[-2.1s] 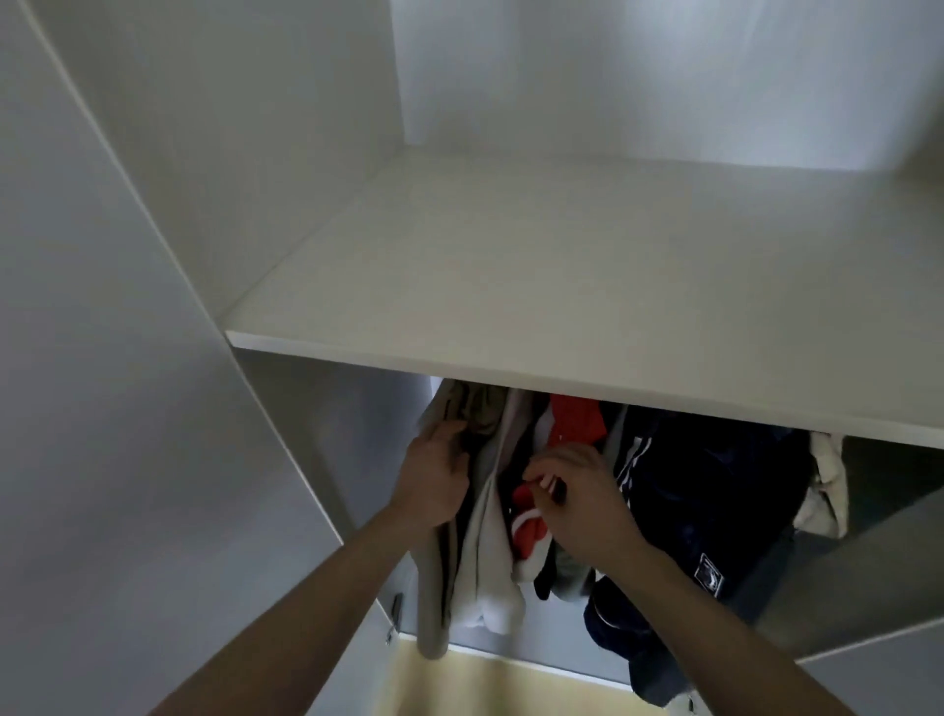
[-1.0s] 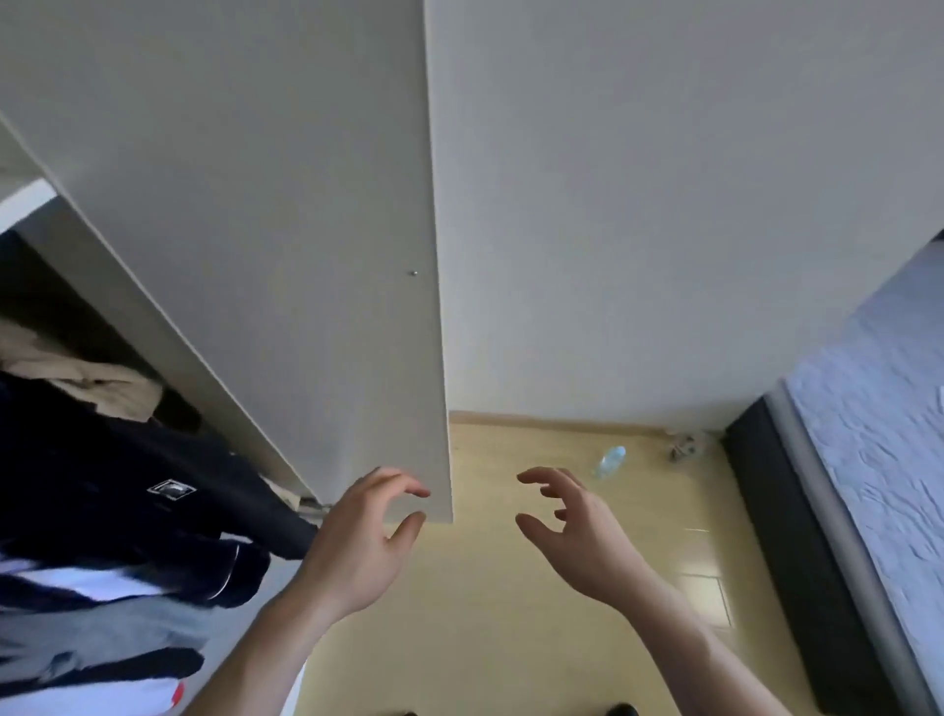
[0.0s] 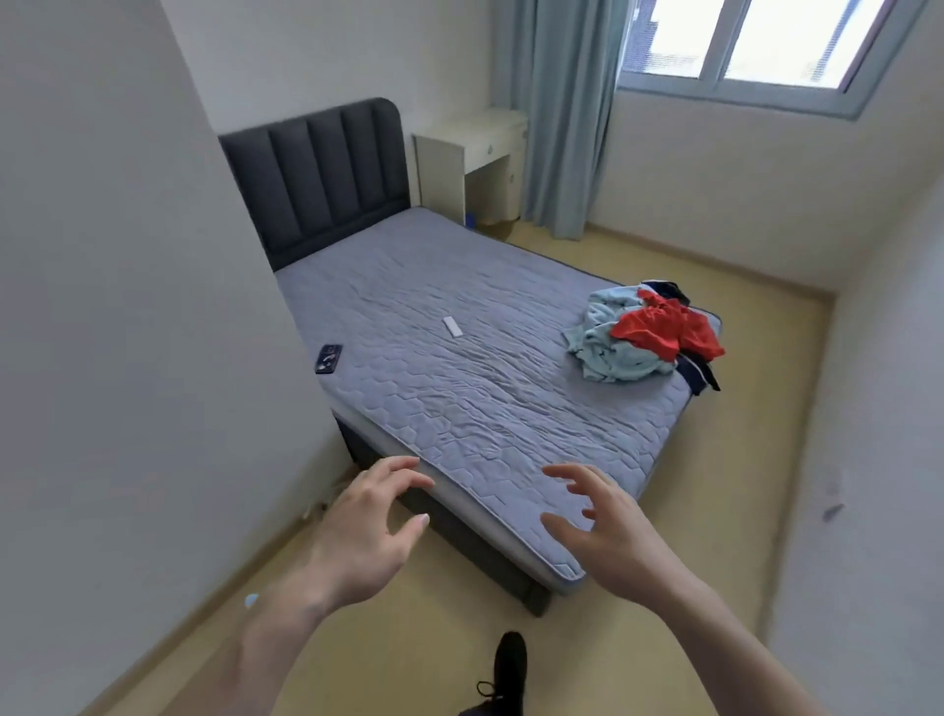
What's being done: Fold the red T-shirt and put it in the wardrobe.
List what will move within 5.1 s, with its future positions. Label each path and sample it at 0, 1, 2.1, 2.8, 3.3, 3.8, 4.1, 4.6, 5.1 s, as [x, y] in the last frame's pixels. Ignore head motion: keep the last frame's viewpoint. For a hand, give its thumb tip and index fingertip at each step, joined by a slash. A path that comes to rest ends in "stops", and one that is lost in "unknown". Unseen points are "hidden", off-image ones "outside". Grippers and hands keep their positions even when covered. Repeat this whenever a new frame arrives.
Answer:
red T-shirt: [667, 328] [667, 328] [667, 328] [667, 328] [685, 286] [683, 303] [653, 325] [570, 332] [528, 272]
left hand: [426, 515]/[434, 488] [696, 301]/[699, 290] [692, 264]/[689, 261] [656, 335]/[653, 333] [672, 326]/[651, 308] [648, 314]/[651, 310] [643, 327]/[627, 328] [526, 340]/[526, 335] [512, 299]/[511, 287]
right hand: [543, 512]/[541, 471] [784, 317]/[785, 297] [748, 272]/[743, 263] [684, 345]/[670, 350] [697, 289]/[698, 278] [700, 268]/[689, 271] [672, 291]/[674, 289] [589, 269]/[590, 272] [573, 236]/[575, 243]

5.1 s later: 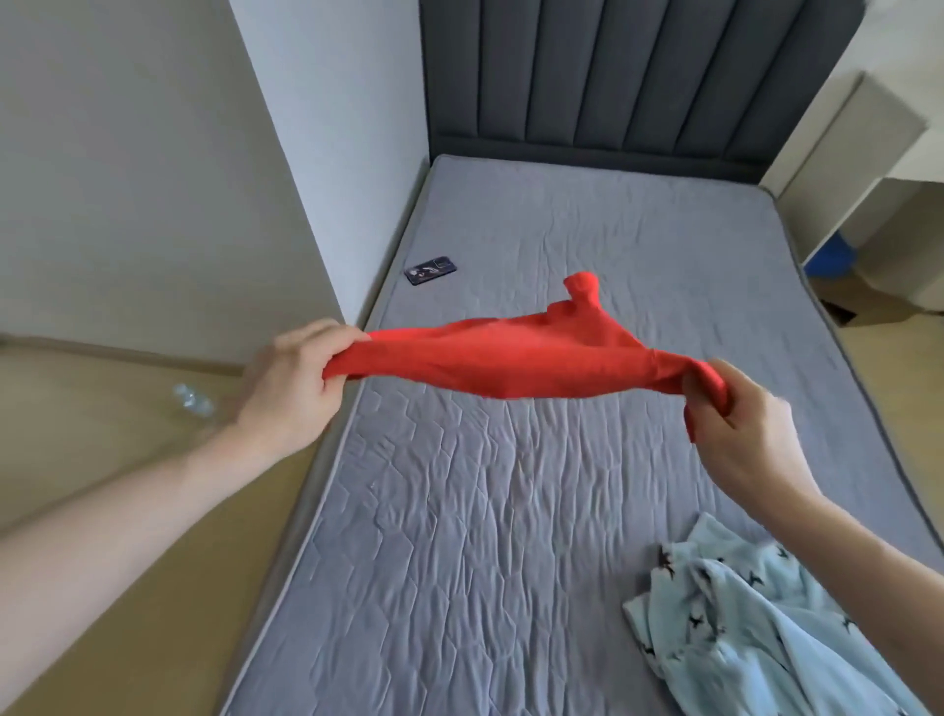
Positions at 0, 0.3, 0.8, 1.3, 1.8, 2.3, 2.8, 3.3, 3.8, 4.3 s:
red T-shirt: [524, 354] [500, 519] [491, 646] [492, 625] [490, 620] [491, 629] [490, 634] [491, 630] [498, 623] [537, 600]
left hand: [326, 361]/[364, 340] [343, 624]/[384, 597] outside/[413, 697] [414, 542]/[409, 552] [344, 554]/[340, 556] [391, 640]/[378, 666] outside [397, 567]/[385, 585] [438, 534]/[430, 531] [590, 566]/[582, 539]
right hand: [696, 378]/[682, 398] [619, 618]/[604, 601] outside [549, 556]/[554, 559] [612, 561]/[625, 570] [535, 705]/[564, 710] outside [516, 654]/[528, 619] [525, 631]/[532, 599] [610, 644]/[609, 617]

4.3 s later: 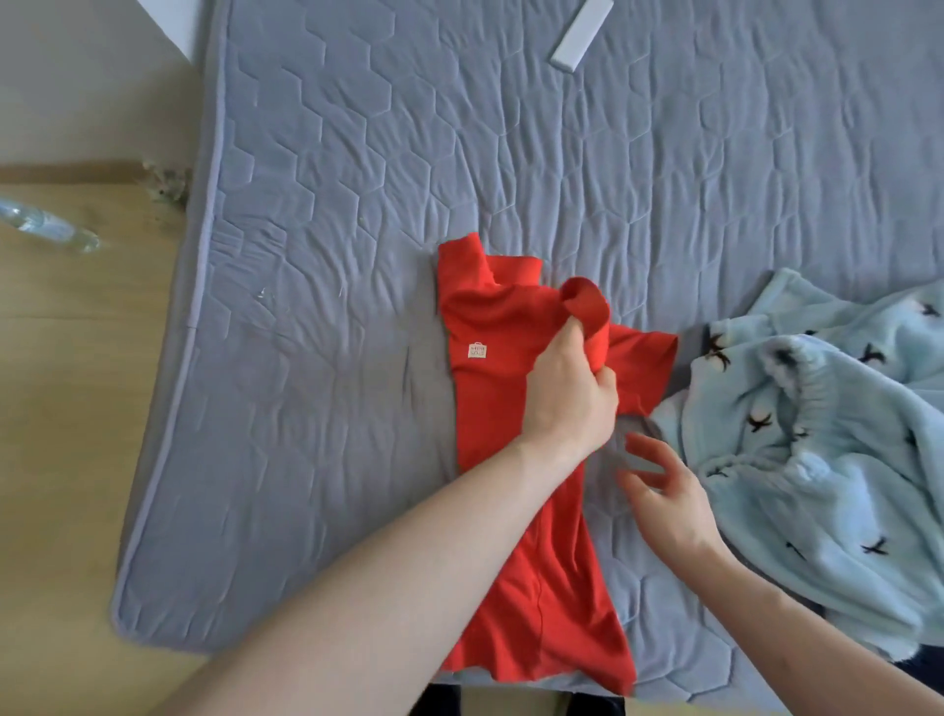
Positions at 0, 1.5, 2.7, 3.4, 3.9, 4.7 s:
red T-shirt: [509, 428] [536, 469] [517, 467] [521, 471] [524, 515] [517, 444]
left hand: [597, 370]/[584, 329] [545, 575]/[556, 559] [407, 462]/[409, 431] [494, 625]/[482, 611] [485, 692]/[477, 706] [447, 384]/[461, 392]
right hand: [625, 472]/[625, 436] [625, 581]/[635, 564] [466, 430]/[469, 395] [561, 610]/[583, 579] [574, 678]/[570, 658] [583, 407]/[584, 403]

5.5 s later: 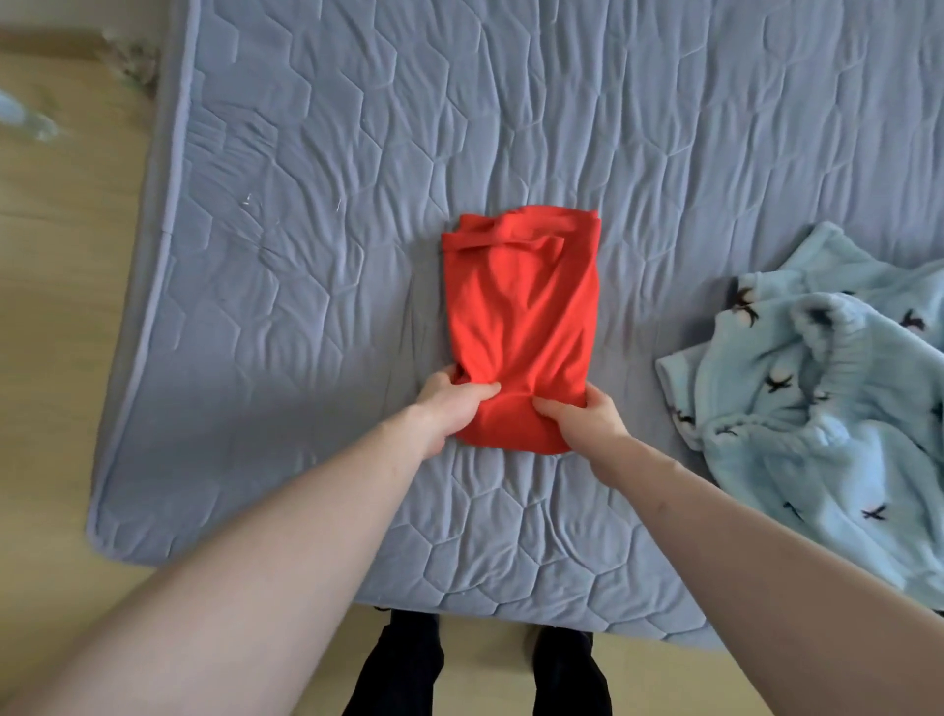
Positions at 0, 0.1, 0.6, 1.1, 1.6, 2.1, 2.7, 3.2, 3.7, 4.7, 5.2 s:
red T-shirt: [521, 325] [521, 352] [544, 430] [538, 450] [531, 504] hidden hidden hidden hidden hidden hidden
left hand: [502, 386]/[478, 372] [508, 425]/[492, 408] [503, 388]/[467, 345] [478, 413]/[482, 411] [412, 479]/[423, 463] unknown
right hand: [533, 402]/[546, 391] [549, 431]/[554, 419] [589, 479]/[630, 487] [588, 473]/[611, 461] [620, 495]/[634, 461] unknown

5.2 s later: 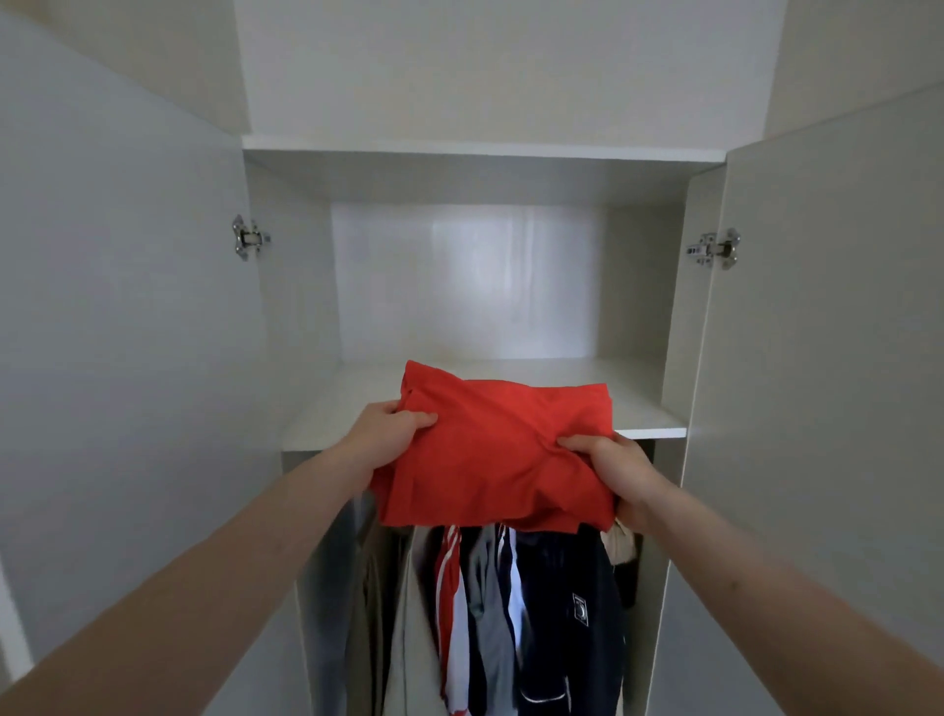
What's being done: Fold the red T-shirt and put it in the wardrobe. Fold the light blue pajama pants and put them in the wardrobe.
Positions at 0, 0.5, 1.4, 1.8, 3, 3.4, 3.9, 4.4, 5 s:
red T-shirt: [499, 450] [457, 392] [424, 373] [409, 360] [396, 348] [390, 347] hidden hidden hidden
left hand: [438, 415]/[432, 411] [410, 371]/[404, 377] [434, 403]/[427, 380] [412, 384]/[408, 367] [398, 368]/[391, 349] [424, 383]/[423, 349] [627, 513]/[662, 470] unknown
right hand: [552, 439]/[564, 430] [503, 378]/[505, 384] [458, 384]/[458, 377] [444, 376]/[445, 365] [426, 372]/[433, 353] [448, 387]/[460, 361] [708, 550]/[734, 499] unknown

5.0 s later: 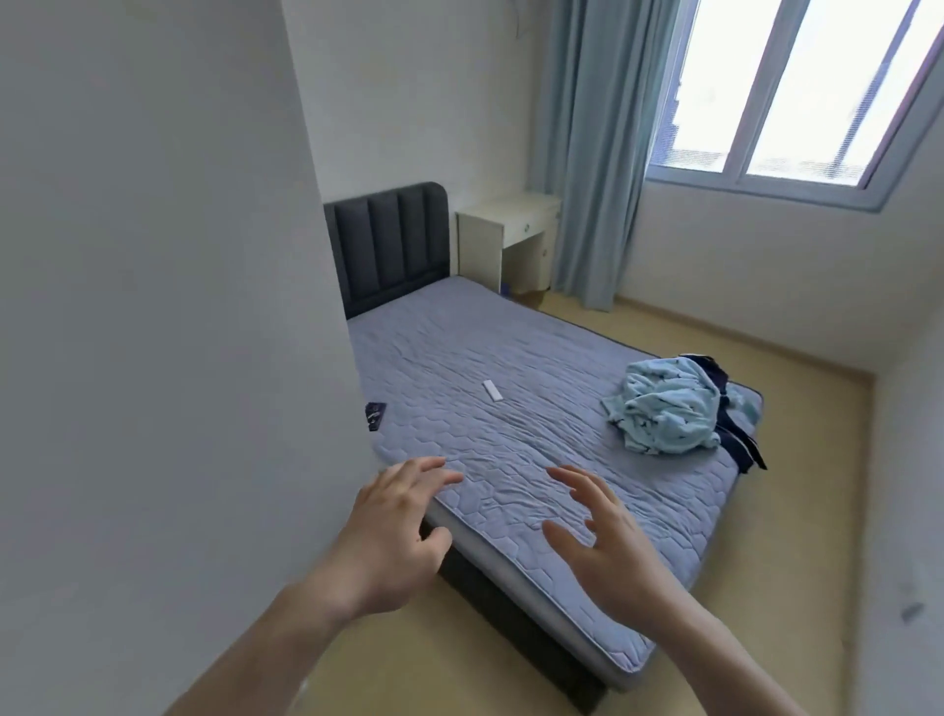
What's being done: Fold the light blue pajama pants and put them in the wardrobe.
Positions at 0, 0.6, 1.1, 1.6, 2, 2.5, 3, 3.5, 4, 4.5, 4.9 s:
light blue pajama pants: [668, 406] [668, 406] [668, 406] [668, 406] [668, 406] [668, 406] [674, 394] [717, 364] [727, 380] [702, 348] [705, 385]
left hand: [439, 525]/[462, 471] [727, 425]/[732, 395] [751, 388]/[748, 367] [715, 362]/[710, 354] [707, 354]/[699, 351] [668, 381]/[660, 379] [669, 401]/[661, 401] [726, 348]/[695, 331] [728, 317]/[725, 320] [727, 283]/[726, 288] [696, 329]/[691, 327]
right hand: [544, 521]/[544, 468] [797, 442]/[796, 408] [823, 386]/[811, 362] [794, 366]/[786, 353] [768, 362]/[759, 355] [710, 393]/[694, 389] [682, 394]/[677, 395] [728, 315]/[731, 321] [738, 319]/[732, 325] [729, 339]/[722, 334] [747, 349]/[750, 348]

